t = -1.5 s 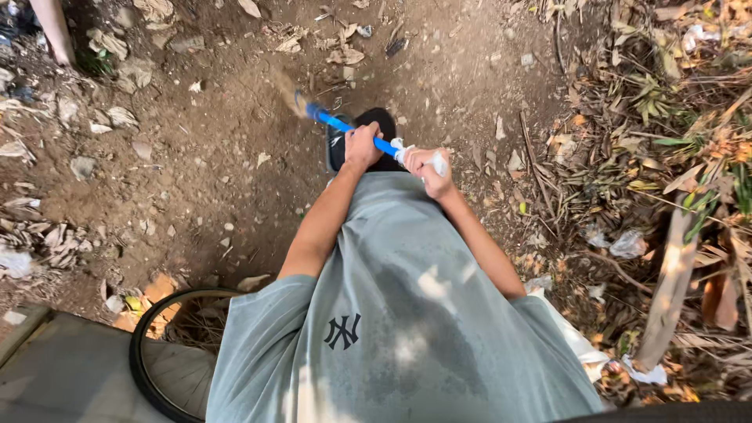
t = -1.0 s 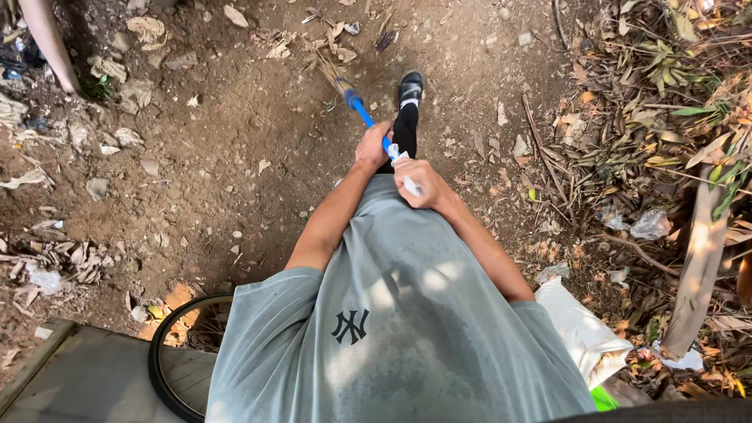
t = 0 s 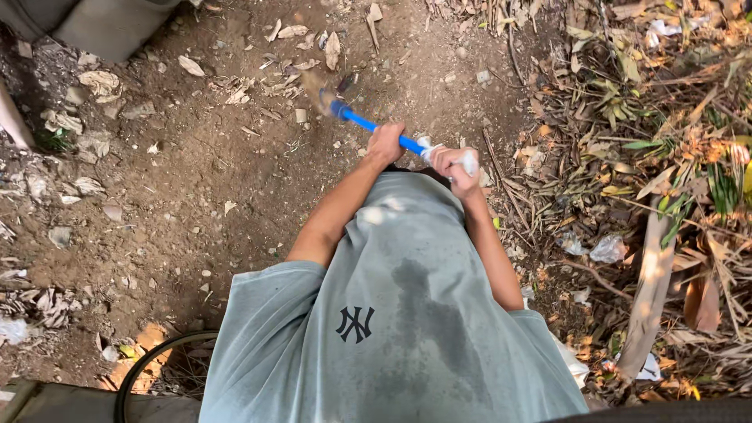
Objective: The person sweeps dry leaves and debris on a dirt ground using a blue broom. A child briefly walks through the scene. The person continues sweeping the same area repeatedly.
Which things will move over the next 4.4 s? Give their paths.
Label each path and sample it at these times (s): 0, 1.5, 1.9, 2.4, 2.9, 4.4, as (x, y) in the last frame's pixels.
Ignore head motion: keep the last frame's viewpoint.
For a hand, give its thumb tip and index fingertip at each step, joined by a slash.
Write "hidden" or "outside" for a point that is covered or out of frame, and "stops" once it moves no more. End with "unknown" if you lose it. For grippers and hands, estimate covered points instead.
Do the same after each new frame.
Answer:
blue-handled broom: (367, 125) outside outside outside outside (326, 126)
left hand: (401, 142)/(401, 135) (469, 24)/(466, 23) (440, 34)/(441, 28) (444, 7)/(441, 6) (424, 13)/(421, 17) (365, 138)/(364, 136)
right hand: (445, 171)/(447, 175) outside/(560, 6) (475, 23)/(480, 24) outside (436, 6)/(440, 7) (395, 148)/(401, 151)

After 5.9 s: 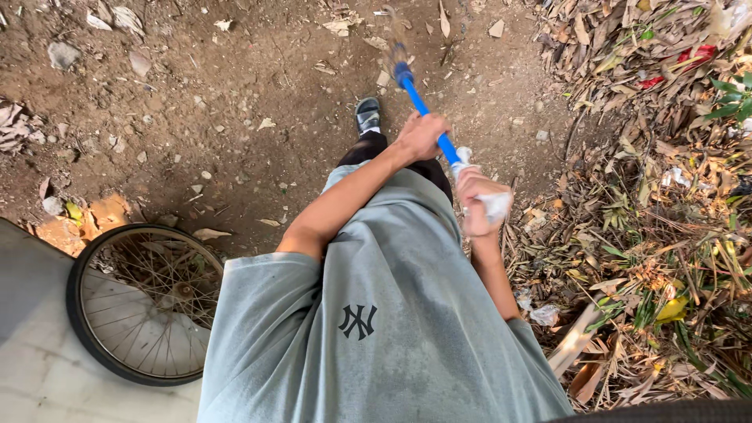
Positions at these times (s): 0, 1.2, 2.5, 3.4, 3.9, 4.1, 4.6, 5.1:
blue-handled broom: (421, 107) (384, 81) (515, 80) (556, 86) (506, 122) (526, 150) (461, 208) (495, 200)
left hand: (442, 145)/(443, 139) (398, 106)/(403, 99) (504, 121)/(514, 109) (546, 141)/(547, 134) (497, 156)/(497, 150) (516, 179)/(515, 175) (474, 209)/(470, 209) (511, 207)/(511, 206)
right hand: (466, 199)/(468, 202) (409, 168)/(414, 169) (541, 154)/(544, 155) (643, 184)/(634, 187) (530, 200)/(535, 200) (550, 243)/(554, 242) (508, 273)/(510, 273) (570, 267)/(570, 267)

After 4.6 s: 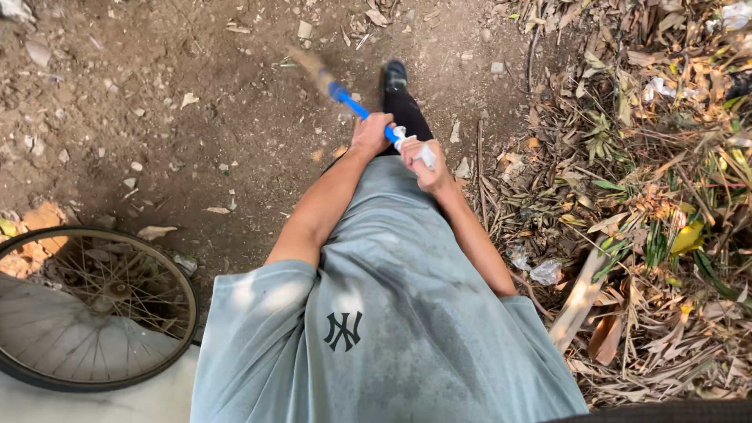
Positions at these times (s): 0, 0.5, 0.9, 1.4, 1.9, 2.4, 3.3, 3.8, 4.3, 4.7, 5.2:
blue-handled broom: (358, 110) (391, 87) (383, 99) (358, 42) (296, 23) outside outside outside outside outside outside
left hand: (393, 125)/(390, 126) (430, 111)/(431, 109) (419, 118)/(419, 114) (414, 53)/(407, 61) (352, 67)/(351, 66) (284, 14)/(283, 13) (305, 24)/(305, 19) (292, 5)/outside (359, 43)/(359, 38) (375, 49)/(376, 39) (454, 17)/(454, 1)
right hand: (412, 165)/(419, 167) (479, 134)/(483, 138) (450, 131)/(453, 137) (467, 81)/(470, 86) (331, 72)/(338, 70) (274, 7)/(281, 12) outside/(280, 15) outside (323, 46)/(336, 51) (396, 29)/(402, 39) (504, 24)/(508, 32)

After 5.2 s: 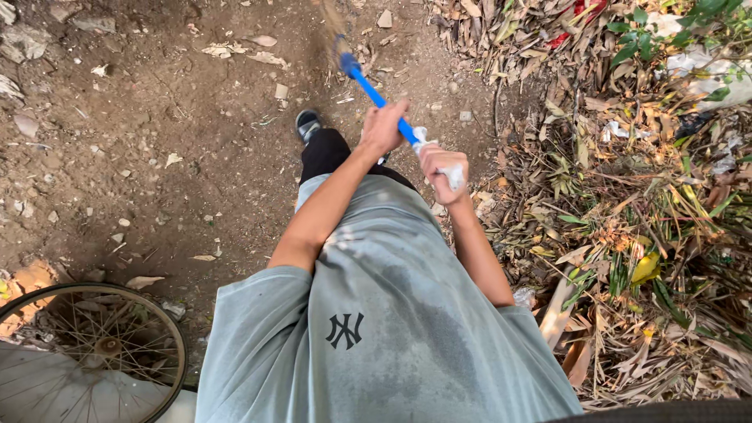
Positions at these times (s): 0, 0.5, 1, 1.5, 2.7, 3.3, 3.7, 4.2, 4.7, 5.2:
blue-handled broom: (375, 96) (333, 80) (338, 52) (386, 42) (464, 109) (415, 141) (451, 154) (413, 204) (431, 183) (467, 136)
left hand: (405, 125)/(404, 113) (365, 117)/(366, 108) (380, 104)/(380, 93) (409, 104)/(409, 97) (470, 147)/(469, 140) (444, 150)/(441, 144) (471, 160)/(472, 170) (438, 204)/(437, 203) (461, 189)/(457, 183) (489, 151)/(486, 150)
right hand: (431, 176)/(436, 179) (369, 136)/(372, 138) (395, 111)/(402, 114) (419, 122)/(421, 127) (534, 167)/(533, 172) (504, 180)/(505, 181) (493, 227)/(496, 226) (467, 252)/(469, 251) (510, 224)/(513, 225) (530, 191)/(529, 191)

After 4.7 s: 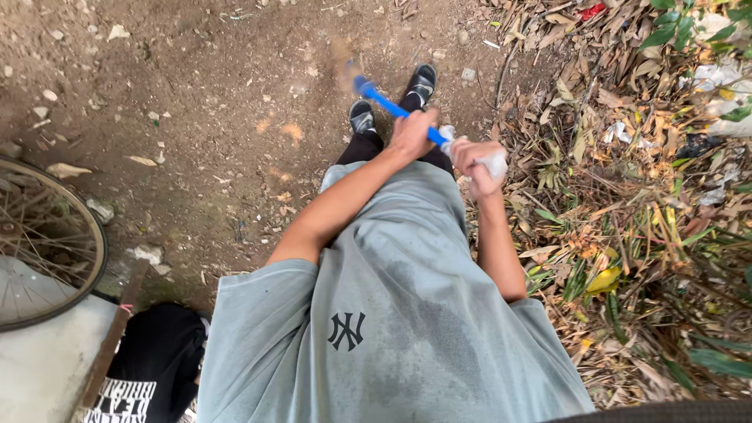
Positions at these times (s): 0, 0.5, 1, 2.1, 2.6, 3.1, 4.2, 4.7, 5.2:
blue-handled broom: (395, 109) (452, 59) (370, 22) outside outside outside outside outside outside
left hand: (433, 136)/(431, 126) (476, 96)/(473, 93) (409, 63)/(409, 48) (492, 20)/(498, 15) outside (647, 15)/(646, 1) outside outside outside
right hand: (468, 172)/(472, 175) (504, 136)/(502, 136) (462, 72)/(463, 78) outside/(529, 17) outside/(649, 5) outside outside outside outside

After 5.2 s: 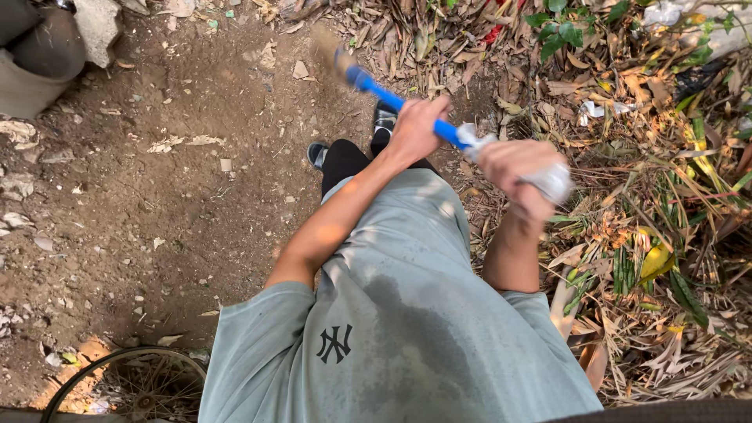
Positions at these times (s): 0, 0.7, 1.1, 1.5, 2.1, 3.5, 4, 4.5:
blue-handled broom: (395, 102) (445, 61) (378, 57) (313, 47) outside (387, 148) (351, 213) (298, 321)
left hand: (442, 124)/(441, 118) (490, 87)/(489, 85) (441, 74)/(433, 73) (350, 69)/(350, 71) outside (434, 149)/(428, 150) (390, 187)/(389, 192) (327, 275)/(329, 279)
right hand: (516, 190)/(515, 195) (525, 199)/(522, 198) (504, 181)/(503, 179) (352, 122)/(357, 117) (548, 75)/(534, 85) (444, 219)/(458, 218) (399, 266)/(406, 264) (335, 369)/(338, 366)

